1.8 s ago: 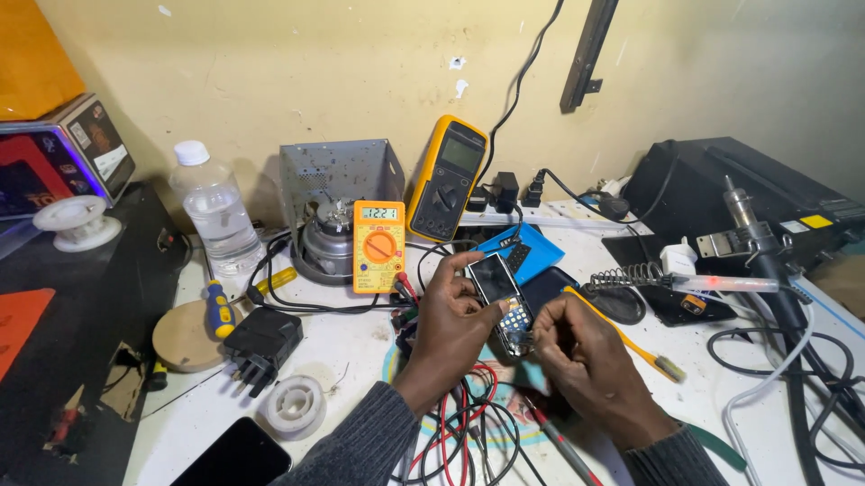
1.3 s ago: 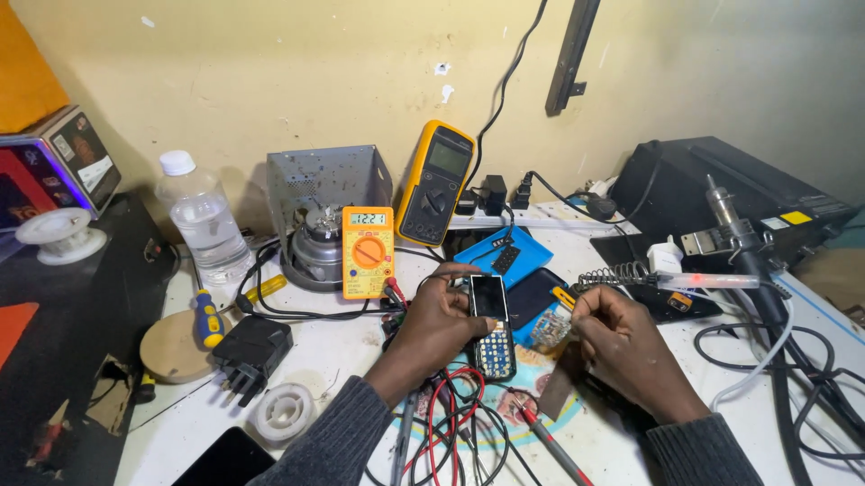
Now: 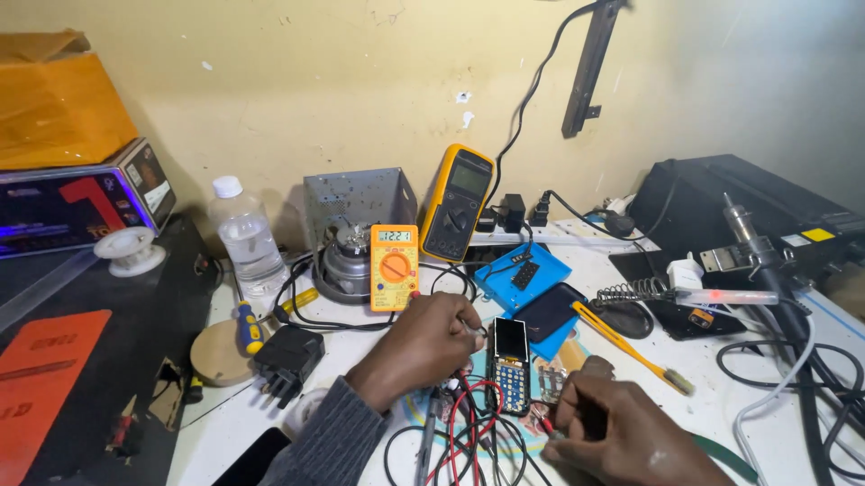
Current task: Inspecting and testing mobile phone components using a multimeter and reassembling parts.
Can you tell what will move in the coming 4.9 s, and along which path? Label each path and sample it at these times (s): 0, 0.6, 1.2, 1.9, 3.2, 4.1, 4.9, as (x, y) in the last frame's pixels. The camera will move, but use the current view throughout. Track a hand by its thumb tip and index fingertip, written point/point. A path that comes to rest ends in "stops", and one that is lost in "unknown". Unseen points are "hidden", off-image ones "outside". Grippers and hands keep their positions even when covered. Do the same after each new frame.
red multimeter probe: (550, 429) (587, 424) (538, 419) (547, 455) (574, 439) (552, 407) (537, 420)
soldering iron with translucent handle: (722, 297) (722, 297) (722, 297) (722, 297) (726, 294) (759, 389) (719, 417)
left hand: (483, 340)/(481, 335) (435, 411)/(434, 375) (488, 390)/(489, 360) (489, 400)/(501, 371) (558, 395)/(547, 399) (561, 395)/(552, 406) (549, 405)/(545, 407)
right hand: (544, 448)/(564, 434) (573, 409)/(581, 393) (530, 424)/(535, 405) (530, 453)/(520, 446) (749, 309)/(740, 314) (757, 369)/(712, 374) (675, 419)/(661, 410)

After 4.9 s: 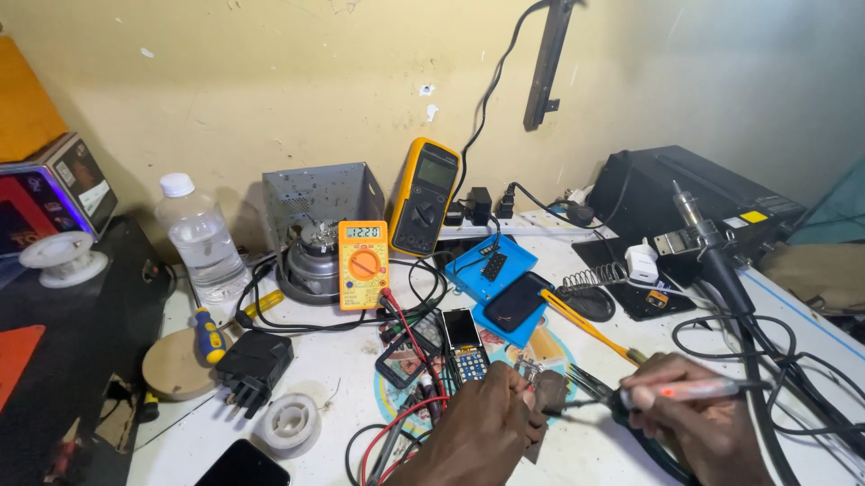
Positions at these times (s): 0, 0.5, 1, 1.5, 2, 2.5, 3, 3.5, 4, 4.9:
red multimeter probe: (513, 410) (505, 418) (503, 416) (503, 415) (502, 409) (510, 399) (529, 396) (534, 398) (527, 404) (564, 338)
soldering iron with translucent handle: (679, 392) (683, 404) (666, 407) (664, 408) (662, 411) (670, 412) (762, 332) (718, 293) (720, 305) (720, 305)
left hand: (524, 393)/(520, 396) (517, 367)/(523, 375) (514, 367)/(512, 374) (514, 365)/(513, 374) (510, 364)/(511, 374) (512, 366)/(510, 374) (522, 390)/(519, 385) (541, 402)/(529, 390) (531, 391)/(525, 357) (396, 419)/(409, 387)
right hand: (640, 397)/(627, 389) (644, 403)/(650, 390) (621, 408)/(624, 387) (615, 407)/(625, 394) (613, 411)/(624, 394) (618, 405)/(629, 396) (723, 319)/(729, 305) (687, 280)/(656, 295) (523, 460)/(515, 438) (554, 335)/(538, 321)

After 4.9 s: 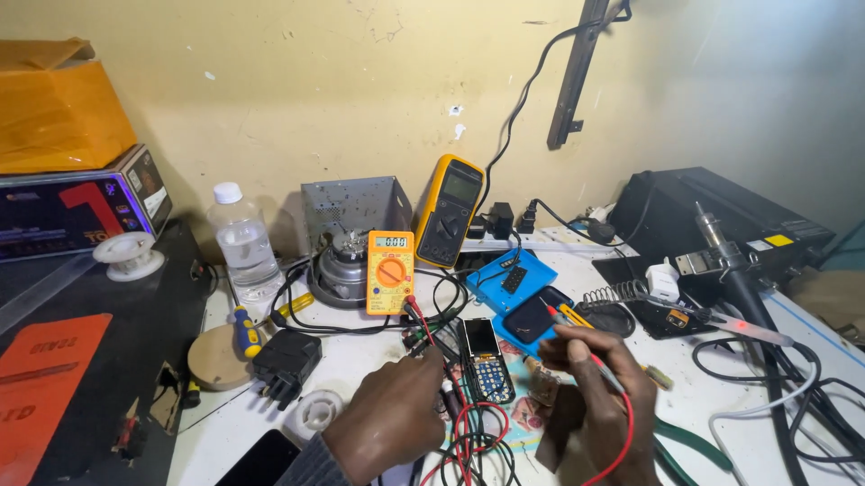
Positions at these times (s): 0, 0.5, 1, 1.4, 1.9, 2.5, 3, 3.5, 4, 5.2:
red multimeter probe: (584, 350) (548, 403) (543, 397) (551, 399) (535, 413) (557, 384) (572, 379) stops
black multimeter probe: (415, 472) (411, 409) (501, 366) (481, 383) (437, 328) (439, 322) (465, 332) (472, 330) stops
left hand: (419, 418)/(433, 389) (433, 351)/(449, 359) (475, 360)/(482, 340) (462, 371)/(482, 350) (468, 338)/(474, 329) (470, 333)/(476, 331) (491, 349)/(495, 354) (495, 348)/(496, 358) stops
right hand: (574, 345)/(559, 332) (504, 420)/(507, 397) (495, 426)/(508, 377) (499, 427)/(512, 369) (498, 428)/(495, 382) (542, 373)/(523, 350) (546, 364)/(544, 372) (549, 356)/(549, 371) (545, 355)/(545, 372) (540, 356)/(540, 370)

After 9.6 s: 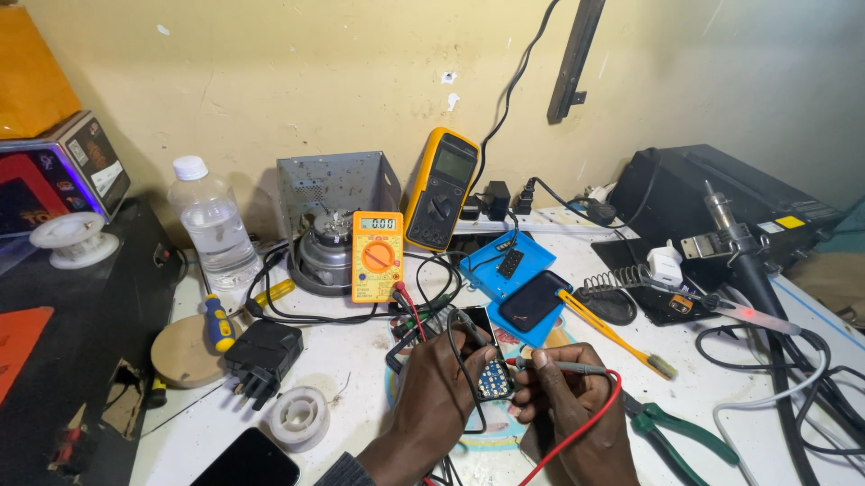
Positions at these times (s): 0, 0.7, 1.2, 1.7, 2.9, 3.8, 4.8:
black keypad mobile phone: (487, 355) (488, 355) (487, 356) (487, 355) (482, 354) (503, 340) (496, 331)
red multimeter probe: (568, 366) (569, 366) (570, 367) (570, 366) (566, 367) (534, 338) (528, 342)
black multimeter probe: (472, 329) (473, 328) (473, 329) (472, 328) (380, 323) (492, 353) hidden
left hand: (491, 342)/(492, 354) (492, 342)/(492, 356) (491, 342)/(491, 357) (490, 344)/(491, 355) (414, 337)/(401, 349) (449, 364)/(475, 346) (485, 289)/(478, 303)
right hand: (538, 349)/(536, 362) (538, 349)/(537, 363) (538, 349)/(538, 364) (537, 349)/(538, 363) (548, 359)/(534, 340) (501, 371)/(519, 313) (479, 362)/(511, 315)

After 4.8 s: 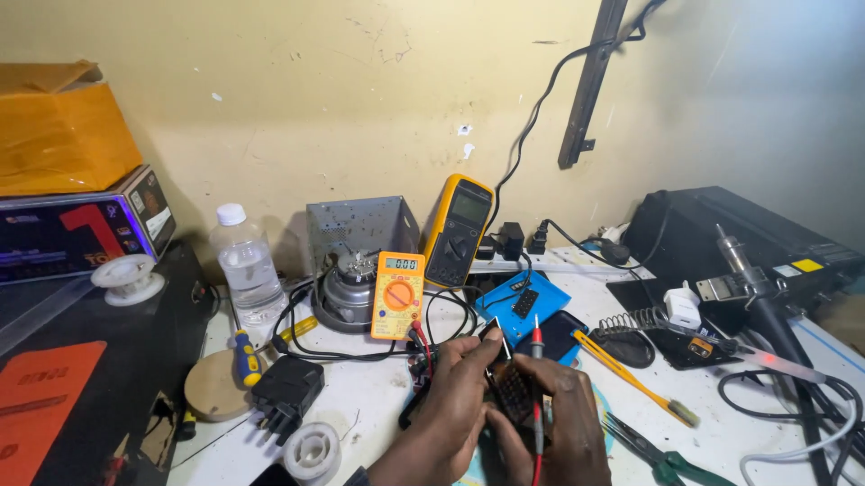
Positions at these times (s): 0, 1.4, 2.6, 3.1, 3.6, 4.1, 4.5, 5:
black keypad mobile phone: (506, 373) (500, 380) (479, 373) (493, 368) (550, 345) (575, 367) (582, 382) (578, 372)
red multimeter probe: (537, 385) (557, 400) (578, 393) (553, 425) (612, 418) (632, 429) (634, 452) (634, 444)
red phone battery: hidden (496, 426) (523, 433) (516, 446) (516, 446) hidden hidden hidden
left hand: (494, 330)/(489, 344) (488, 347)/(491, 349) (464, 327)/(506, 339) (471, 319)/(517, 332) (526, 382)/(534, 362) (552, 414)/(550, 378) (540, 392)/(548, 380) (533, 406)/(543, 392)
right hand: (489, 404)/(520, 358) (511, 422)/(533, 389) (542, 418)/(557, 382) (493, 435)/(521, 403) (540, 409)/(575, 380) (562, 441)/(600, 398) (624, 422)/(605, 406) (624, 436)/(619, 429)

